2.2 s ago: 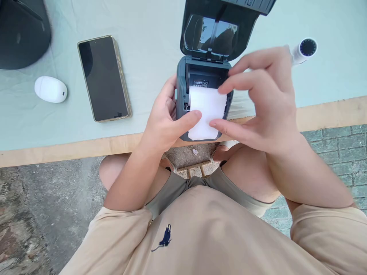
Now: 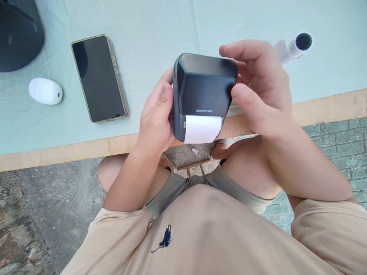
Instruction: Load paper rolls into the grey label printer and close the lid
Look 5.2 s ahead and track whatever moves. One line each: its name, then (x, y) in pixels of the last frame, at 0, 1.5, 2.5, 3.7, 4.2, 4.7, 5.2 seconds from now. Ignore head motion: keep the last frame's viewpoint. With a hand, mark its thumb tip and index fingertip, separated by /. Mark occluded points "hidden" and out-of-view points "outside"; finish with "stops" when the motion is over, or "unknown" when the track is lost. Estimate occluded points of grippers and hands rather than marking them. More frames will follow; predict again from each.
white paper roll with small core: (203, 128) (203, 94) (283, 72) (251, 84) stops
white paper roll with wide black core: (294, 48) (294, 48) (294, 48) hidden (203, 82) (206, 99) (205, 115)
left hand: (172, 85)/(188, 64) (183, 85)/(193, 59) (183, 81)/(188, 59) (187, 83)/(188, 58) (193, 94)/(180, 53) (198, 123)/(186, 58) (200, 119)/(185, 63)
right hand: (231, 92)/(220, 57) (209, 89)/(207, 78) (252, 95)/(273, 73) unknown

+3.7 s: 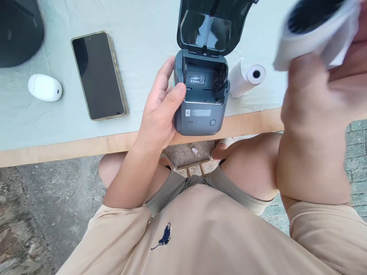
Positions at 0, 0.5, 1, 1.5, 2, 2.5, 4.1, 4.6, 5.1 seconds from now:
white paper roll with wide black core: hidden (203, 79) (206, 97) (205, 113) (202, 124) (203, 124) (203, 93) (329, 31) (292, 53)
left hand: (186, 81)/(188, 55) (193, 92)/(180, 50) (197, 122)/(187, 55) (200, 118)/(185, 60) (189, 86)/(194, 72) (170, 70)/(195, 59) (181, 79)/(193, 82) (168, 74)/(195, 78) (161, 67)/(198, 73)

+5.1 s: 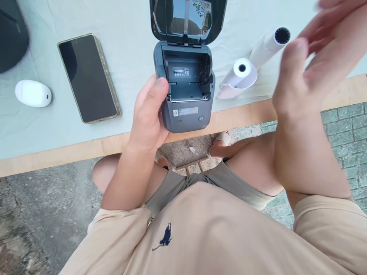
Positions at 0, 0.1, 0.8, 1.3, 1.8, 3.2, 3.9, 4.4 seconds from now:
grey label printer: (185, 86) (185, 87) (185, 87) (182, 91) (182, 94) (189, 88) (190, 87) (195, 88)
white paper roll with small core: (236, 78) (236, 78) (276, 40) (191, 68) (194, 72) (195, 98) (195, 118) (198, 123)
left hand: (146, 65)/(183, 70) (151, 65)/(186, 73) (152, 63)/(183, 73) (162, 71)/(177, 77) (160, 73)/(178, 80) (190, 110)/(183, 68) (188, 127)/(174, 60) (182, 124)/(179, 66)
right hand: (267, 59)/(277, 27) (220, 81)/(240, 50) (268, 48)/outside (202, 82)/(195, 71) (200, 77)/(191, 81) (212, 79)/outside (202, 102)/(199, 61) (206, 96)/(199, 44)

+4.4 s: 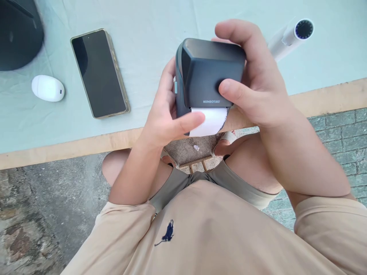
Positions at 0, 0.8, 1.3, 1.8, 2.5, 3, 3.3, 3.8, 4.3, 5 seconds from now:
grey label printer: (209, 84) (204, 86) (203, 85) (206, 85) (208, 87) (208, 84) (205, 86) (208, 92) stops
white paper roll with small core: (209, 121) (202, 121) (201, 122) (202, 123) (201, 123) (211, 89) (208, 89) (215, 91) (301, 49) (258, 77)
left hand: (193, 121)/(191, 61) (185, 84)/(196, 61) (165, 68)/(202, 62) (169, 67)/(195, 68) (172, 69)/(200, 75) (173, 62)/(202, 62) (193, 81)/(205, 65) (189, 87)/(196, 55) (186, 84)/(186, 48) (188, 83)/(189, 50)
right hand: (220, 92)/(216, 37) (209, 102)/(206, 49) (226, 84)/(213, 39) unknown

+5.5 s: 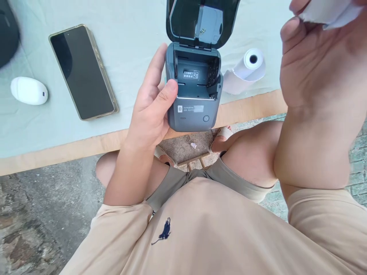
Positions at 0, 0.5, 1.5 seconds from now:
white paper roll with wide black core: (242, 46) (202, 66) (197, 93)
left hand: (175, 78)/(171, 41) (172, 81)/(170, 46) (189, 117)/(173, 46)

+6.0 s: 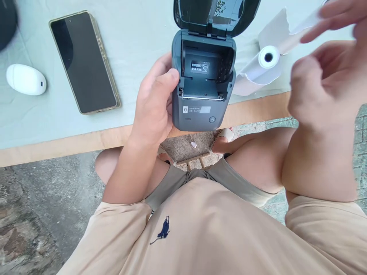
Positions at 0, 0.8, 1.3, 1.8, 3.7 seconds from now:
grey label printer: (202, 81) (202, 81) (202, 81) (197, 84) (202, 73)
white paper roll with small core: (260, 69) (295, 37) (293, 20) hidden (206, 96)
left hand: (177, 61)/(196, 57) (177, 58)/(196, 55) (177, 61)/(191, 53) (184, 89)/(194, 59) (197, 113)/(184, 48)
right hand: (300, 63)/(315, 8) (320, 21)/(275, 7) outside unknown

